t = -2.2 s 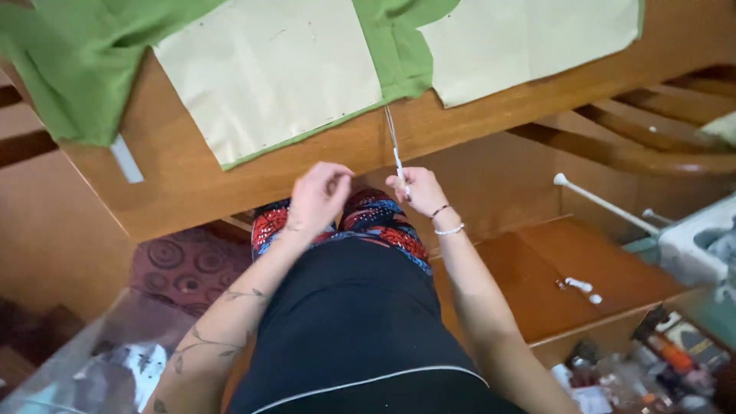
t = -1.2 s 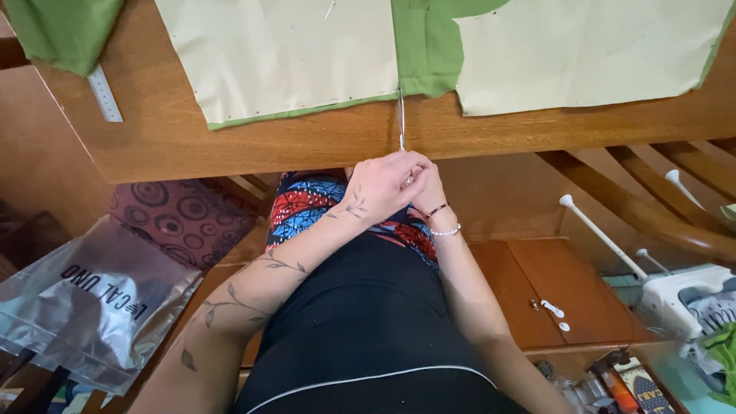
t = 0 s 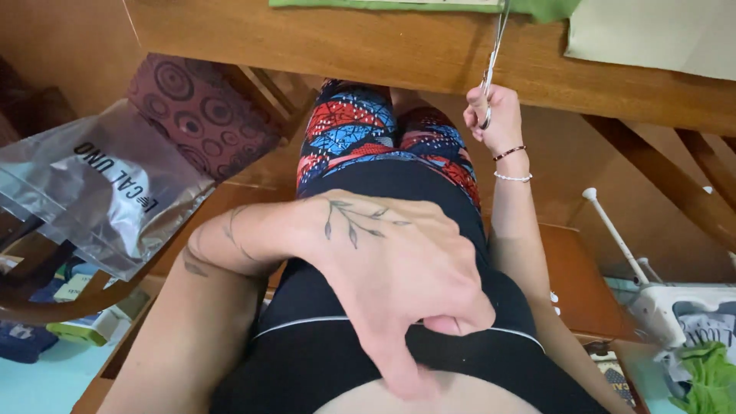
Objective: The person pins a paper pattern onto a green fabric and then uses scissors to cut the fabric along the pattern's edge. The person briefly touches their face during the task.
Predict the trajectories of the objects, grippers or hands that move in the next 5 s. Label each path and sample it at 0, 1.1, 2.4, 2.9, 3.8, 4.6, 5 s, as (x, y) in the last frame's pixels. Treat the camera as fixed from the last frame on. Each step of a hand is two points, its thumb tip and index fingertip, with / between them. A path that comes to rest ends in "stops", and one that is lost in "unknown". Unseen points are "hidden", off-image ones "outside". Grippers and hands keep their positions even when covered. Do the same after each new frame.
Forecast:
silver metal scissors: (491, 67) (487, 66) (485, 59) (487, 52) (487, 34) (493, 8) (496, 3)
left hand: (422, 393)/(419, 310) (438, 213)/(427, 208) (409, 91)/(397, 63) outside outside stops
right hand: (469, 84)/(470, 105) (466, 83)/(466, 108) (454, 75)/(464, 112) (469, 77)/(464, 88) (459, 57)/(465, 81) (466, 45)/(465, 65) (467, 36)/(468, 59)

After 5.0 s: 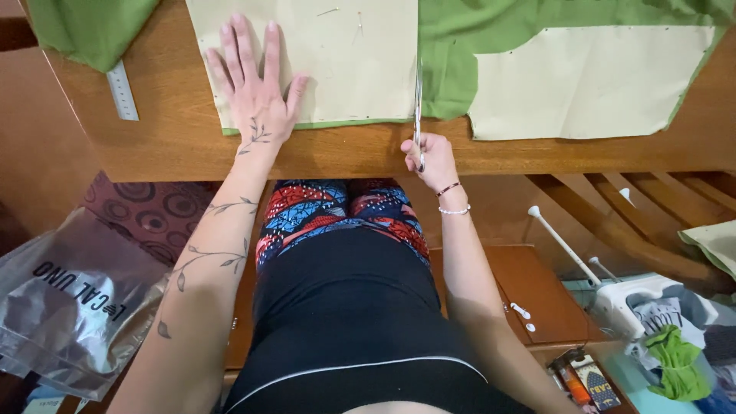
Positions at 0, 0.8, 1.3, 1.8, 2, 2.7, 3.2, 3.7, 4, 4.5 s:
silver metal scissors: (419, 116) (419, 95) (415, 92) (415, 84) (414, 83) (416, 70) (415, 56) (414, 46) (414, 48) (415, 30)
left hand: (308, 71)/(273, 24) (308, 71)/(272, 24) (303, 69)/(269, 23) (413, 27)/outside (412, 26)/outside (406, 22)/outside stops
right hand: (401, 140)/(406, 156) (402, 121)/(402, 134) (403, 119)/(398, 127) (395, 113)/(405, 132) (395, 113)/(401, 131) (394, 103)/(401, 120) (389, 84)/(408, 111) (386, 77)/(409, 106) (387, 79)/(407, 107) (387, 58)/(405, 91)

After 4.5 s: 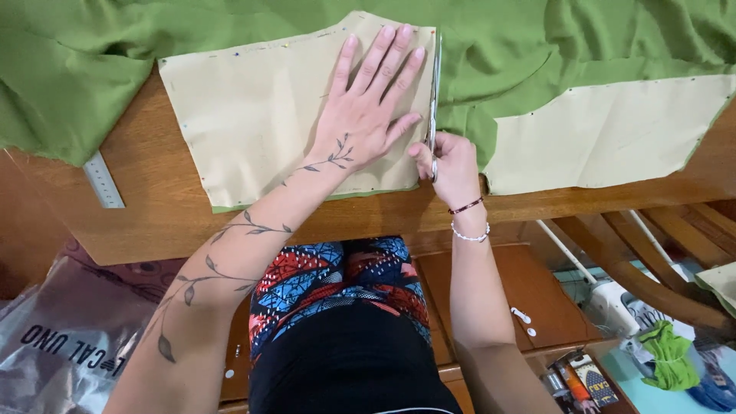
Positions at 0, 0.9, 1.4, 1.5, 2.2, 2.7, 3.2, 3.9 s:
silver metal scissors: (434, 112) (435, 116) (435, 102) (436, 104) (499, 72) (512, 39) (514, 28) (515, 20)
right hand: (405, 144)/(423, 171) (406, 148)/(426, 175) (405, 137)/(434, 164) (408, 140)/(431, 168) (497, 121)/(529, 120) (530, 87)/(571, 43) (535, 75)/(580, 28) (538, 69)/(585, 15)

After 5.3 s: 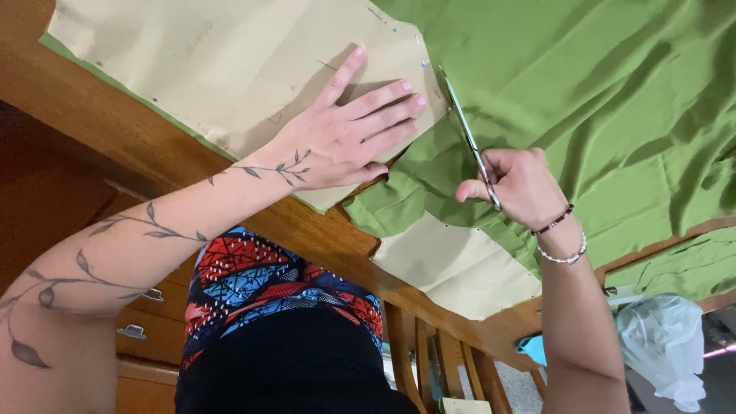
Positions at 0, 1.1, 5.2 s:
silver metal scissors: (473, 144) (463, 129) (490, 141)
left hand: (387, 172)/(421, 120) (388, 171)/(421, 121) (430, 71)/(419, 42)
right hand: (455, 193)/(506, 187) (440, 179)/(483, 182) (484, 194)/(509, 196)

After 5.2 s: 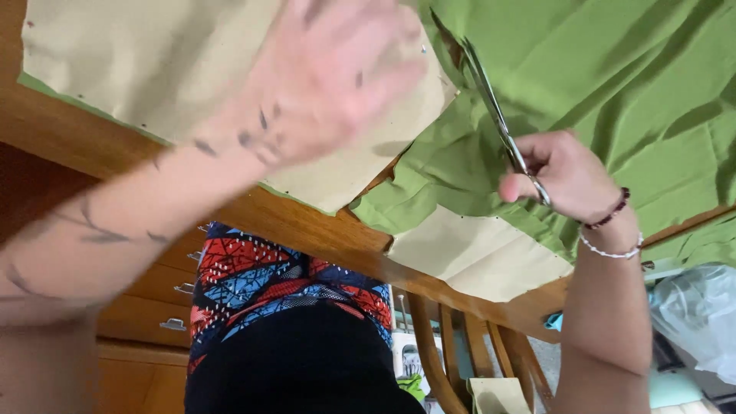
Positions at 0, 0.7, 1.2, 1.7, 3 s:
silver metal scissors: (504, 129) (522, 154) (527, 91) (535, 119) (522, 61)
left hand: (425, 72)/(410, 38) (380, 132)/(403, 127) (378, 138)/(396, 134) (382, 143)/(398, 147) (485, 173)/(499, 101)
right hand: (499, 191)/(528, 187) (530, 217)/(546, 200) (526, 159)/(563, 139) (549, 191)/(592, 157) (532, 138)/(577, 106)

